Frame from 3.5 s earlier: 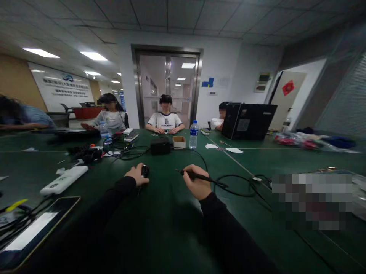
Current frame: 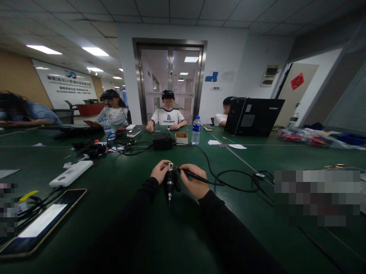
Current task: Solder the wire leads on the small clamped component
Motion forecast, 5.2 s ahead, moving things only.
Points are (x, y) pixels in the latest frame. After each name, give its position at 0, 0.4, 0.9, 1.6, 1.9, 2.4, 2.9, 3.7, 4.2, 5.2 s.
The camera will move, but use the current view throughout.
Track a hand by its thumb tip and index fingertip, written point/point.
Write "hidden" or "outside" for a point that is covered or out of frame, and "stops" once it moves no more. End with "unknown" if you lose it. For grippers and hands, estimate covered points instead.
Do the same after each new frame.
black corded soldering iron: (191, 174) (192, 173) (191, 173) (192, 173) (192, 173) (191, 173) (194, 173) (198, 169) (201, 167) (199, 169)
black electric screwdriver with wire leads: (170, 181) (169, 181) (170, 180) (169, 180) (170, 180) (170, 181) (170, 180) (170, 183) (173, 178) (105, 160)
left hand: (170, 167)/(171, 163) (170, 167)/(171, 163) (169, 167)/(170, 163) (169, 167)/(170, 163) (169, 168)/(171, 163) (170, 168)/(171, 163) (169, 167)/(171, 163) (173, 167)/(171, 165) (182, 184)/(174, 167) (108, 164)/(105, 157)
right hand: (183, 171)/(179, 170) (184, 170)/(181, 170) (183, 170)/(180, 171) (184, 170)/(180, 171) (184, 171)/(181, 171) (183, 171)/(180, 172) (185, 170)/(182, 171) (190, 166)/(187, 167) (193, 164)/(190, 165) (191, 166)/(188, 167)

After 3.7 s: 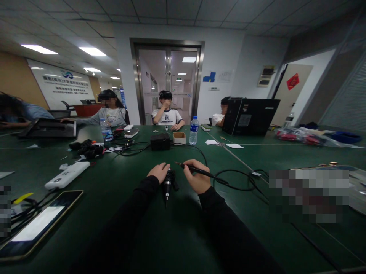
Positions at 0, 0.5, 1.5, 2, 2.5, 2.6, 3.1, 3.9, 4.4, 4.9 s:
black corded soldering iron: (195, 169) (198, 166) (196, 169) (196, 169) (196, 169) (196, 169) (196, 169) (195, 169) (192, 171) (187, 172)
black electric screwdriver with wire leads: (168, 183) (170, 178) (103, 161) hidden hidden hidden hidden hidden hidden hidden
black electric screwdriver with wire leads: hidden hidden hidden (97, 163) (107, 163) (115, 165) (154, 173) (168, 179) stops
left hand: (170, 167)/(168, 165) (180, 184)/(171, 167) (105, 164)/(102, 158) (99, 165)/(93, 158) (112, 166)/(108, 160) (119, 168)/(116, 161) (159, 176)/(156, 167) (168, 161)/(163, 163) (166, 164)/(165, 161) (168, 164)/(168, 161)
right hand: (187, 166)/(184, 167) (189, 164)/(187, 164) (188, 165)/(185, 167) (188, 166)/(185, 166) (187, 166)/(185, 167) (187, 165)/(185, 167) (188, 166)/(186, 166) (187, 166)/(185, 167) (184, 167)/(181, 167) (180, 169)/(176, 167)

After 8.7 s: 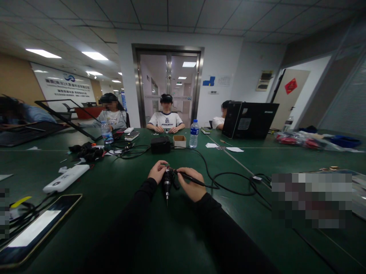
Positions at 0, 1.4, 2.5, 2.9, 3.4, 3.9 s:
black corded soldering iron: (188, 177) (191, 175) (194, 172) (195, 172) (193, 172) (190, 175)
black electric screwdriver with wire leads: (167, 183) (167, 184) (170, 181) (171, 180) (140, 171) (100, 167)
left hand: (167, 168)/(167, 164) (167, 168)/(167, 165) (180, 186)/(168, 168) (176, 187)/(171, 169) (143, 175)/(142, 163) (102, 168)/(99, 161)
right hand: (180, 174)/(176, 173) (183, 172)/(179, 171) (187, 168)/(183, 167) (187, 168)/(183, 167) (186, 168)/(183, 166) (184, 171)/(180, 169)

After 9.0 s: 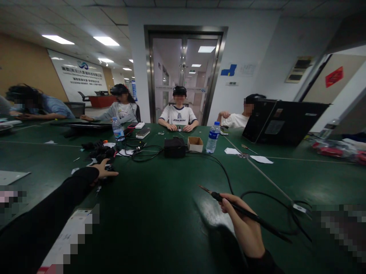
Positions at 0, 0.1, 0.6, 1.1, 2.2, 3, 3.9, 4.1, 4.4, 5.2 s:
black corded soldering iron: (234, 206) (235, 207) (235, 207) (234, 206) (229, 204) (217, 200) (216, 203) (219, 203) (224, 195) (202, 177)
black electric screwdriver with wire leads: hidden hidden (111, 172) (160, 183) (186, 205) stops
right hand: (224, 199)/(221, 196) (224, 199)/(221, 196) (224, 200)/(221, 196) (223, 200)/(220, 196) (221, 200)/(218, 196) (210, 196)/(206, 193) (210, 199)/(205, 194) (213, 199)/(207, 196) (219, 196)/(213, 187) (200, 181)/(199, 163)

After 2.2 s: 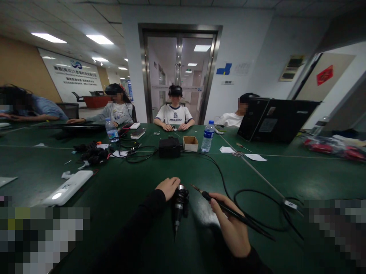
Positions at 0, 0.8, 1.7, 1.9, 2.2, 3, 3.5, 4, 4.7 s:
black corded soldering iron: (220, 204) (209, 200) (207, 202) (211, 203) (216, 194) (195, 177) (185, 168) (191, 181) (193, 180)
left hand: (179, 179)/(180, 181) (177, 181)/(179, 176) (179, 182)/(180, 178) (179, 183)/(181, 179) (179, 182)/(183, 181) (196, 164)/(197, 170) (189, 160)/(188, 166) (196, 176)/(189, 180) (188, 191)/(179, 179)
right hand: (213, 200)/(210, 196) (202, 197)/(197, 193) (202, 199)/(197, 194) (206, 199)/(199, 196) (211, 195)/(206, 187) (193, 181)/(192, 163) (206, 210)/(199, 208) (215, 209)/(208, 195) (193, 184)/(186, 185)

